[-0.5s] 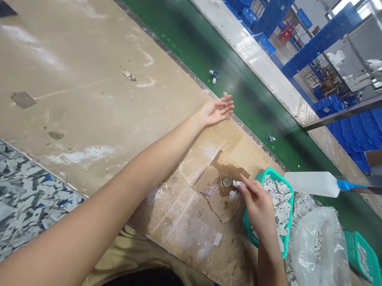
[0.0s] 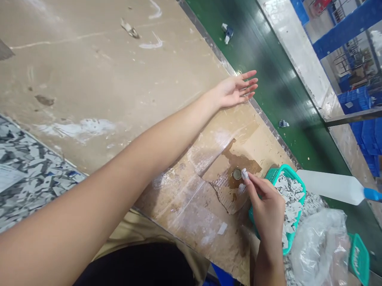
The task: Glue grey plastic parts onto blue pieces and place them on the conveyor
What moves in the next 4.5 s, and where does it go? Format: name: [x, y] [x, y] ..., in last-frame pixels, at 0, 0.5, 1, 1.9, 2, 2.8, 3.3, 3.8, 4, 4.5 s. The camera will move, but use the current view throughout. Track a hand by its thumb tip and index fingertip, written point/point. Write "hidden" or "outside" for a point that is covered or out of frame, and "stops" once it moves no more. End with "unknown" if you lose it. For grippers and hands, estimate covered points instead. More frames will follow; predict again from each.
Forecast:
blue plastic piece with white tips: [284, 124] [284, 124] [284, 124] [277, 98] [277, 96] [278, 141] [263, 178] stops
small grey plastic part: [245, 174] [239, 174] [238, 174] [246, 173] [246, 172] [256, 173] [272, 179] [268, 180] [268, 180] [264, 177]
left hand: [245, 86]/[253, 73] [249, 83]/[256, 73] [249, 84]/[256, 74] [266, 103]/[266, 89] [266, 104]/[267, 92] [260, 134]/[262, 124] [255, 183]/[263, 174] [258, 187]/[265, 177] stops
right hand: [247, 181]/[245, 175] [242, 183]/[240, 176] [241, 184]/[239, 176] [251, 180]/[247, 169] [252, 180]/[246, 170] [260, 184]/[256, 173] [281, 191]/[275, 178] [277, 194]/[275, 182] [275, 195]/[276, 182] [273, 196]/[267, 180]

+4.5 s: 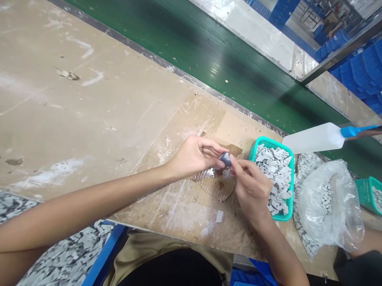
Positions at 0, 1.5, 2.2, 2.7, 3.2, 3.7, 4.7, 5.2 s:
blue plastic piece with white tips: [225, 160] [205, 82] [121, 14] stops
small grey plastic part: hidden hidden hidden [271, 180] [256, 166] [245, 167] [220, 160] [216, 162]
left hand: [226, 167]/[228, 155] [208, 80]/[213, 74] [198, 78]/[202, 67] [197, 77]/[200, 68] [197, 76]/[200, 68] [196, 75]/[199, 68] [195, 73]/[198, 68] [196, 71]/[199, 65]
right hand: [243, 170]/[225, 157] [261, 186]/[258, 178] unknown

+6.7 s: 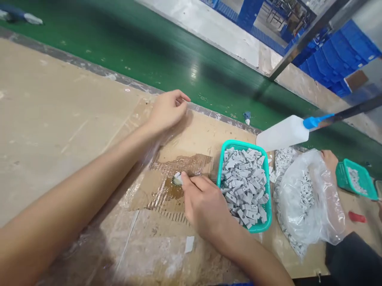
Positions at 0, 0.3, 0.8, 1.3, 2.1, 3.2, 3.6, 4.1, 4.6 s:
blue plastic piece with white tips: [247, 118] [251, 117] [225, 99] [136, 120] [134, 116] [163, 141] [175, 168] [177, 176] [185, 173]
small grey plastic part: [178, 177] [181, 173] [181, 173] [176, 179] [168, 183] [182, 173] [184, 173] [179, 175] [187, 170]
left hand: [187, 104]/[191, 102] [244, 112]/[240, 107] [225, 98]/[221, 98] [149, 116]/[151, 114] [141, 110]/[145, 111] [168, 152]/[171, 142] [177, 179]/[186, 168] [179, 188]/[187, 177] [189, 186]/[195, 178]
right hand: [188, 189]/[179, 173] [188, 192]/[184, 171] [188, 191]/[182, 171] [187, 187]/[178, 180] [180, 192]/[169, 185] [195, 187]/[180, 176] [201, 187]/[181, 181] [204, 188]/[176, 181] [211, 187]/[181, 174]

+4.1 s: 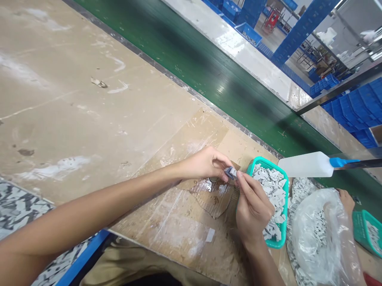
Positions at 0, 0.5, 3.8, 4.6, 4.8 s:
blue plastic piece with white tips: [230, 172] [225, 172] [206, 84] stops
small grey plastic part: hidden hidden [286, 188] [240, 181] [234, 178]
left hand: [229, 182]/[237, 175] [235, 182]/[239, 178] [209, 102]/[211, 96] [192, 95]/[197, 87] [192, 94]/[196, 87]
right hand: [245, 187]/[239, 174] [249, 189]/[236, 171] [292, 184]/[281, 187] [235, 179]/[231, 178] [233, 181]/[226, 169]

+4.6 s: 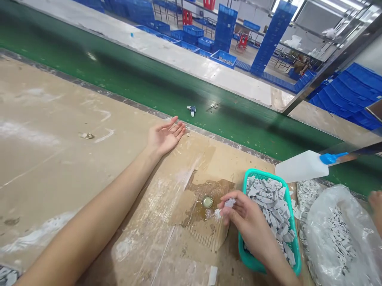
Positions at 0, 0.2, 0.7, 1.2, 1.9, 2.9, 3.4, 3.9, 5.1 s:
small grey plastic part: [229, 203] [225, 200] [213, 202] [206, 202] [204, 202] [212, 195] [211, 196] [212, 195] [214, 195]
left hand: [172, 126]/[175, 118] [171, 125]/[175, 118] [169, 125]/[174, 119] [168, 126]/[174, 120] [165, 131]/[176, 119] [173, 126]/[176, 118] unknown
right hand: [222, 204]/[220, 202] [224, 204]/[215, 193] [217, 206]/[213, 201] [214, 211]/[207, 202] [212, 214]/[205, 204] [219, 204]/[211, 196] [215, 208]/[212, 204] [215, 212]/[215, 211] [217, 218]/[215, 214]

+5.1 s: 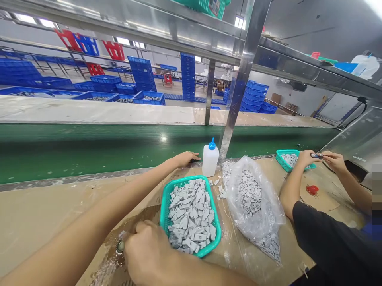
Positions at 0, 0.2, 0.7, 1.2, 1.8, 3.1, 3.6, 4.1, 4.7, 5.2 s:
blue plastic piece with white tips: [196, 159] [186, 157] [125, 191] [157, 219] [167, 219] [138, 218] [128, 183] [121, 157] stops
small grey plastic part: [122, 235] [121, 236] [116, 234] [96, 238] [98, 243] [91, 220] hidden hidden hidden hidden
white glue bottle with blue nozzle: [210, 159] [210, 159] [210, 159] [210, 159] [210, 159] [210, 159] [210, 159] [210, 160] [103, 185] outside
left hand: [189, 162]/[198, 160] [187, 161]/[187, 158] [103, 198]/[114, 190] [106, 246]/[115, 232] [103, 255]/[110, 241] [84, 234]/[90, 221] unknown
right hand: [131, 257]/[129, 255] [130, 256]/[128, 256] [126, 238]/[113, 236] [124, 233]/[92, 236] [128, 236]/[88, 245] [130, 222]/[120, 210] outside outside [140, 229]/[119, 228] [173, 195]/[169, 196]

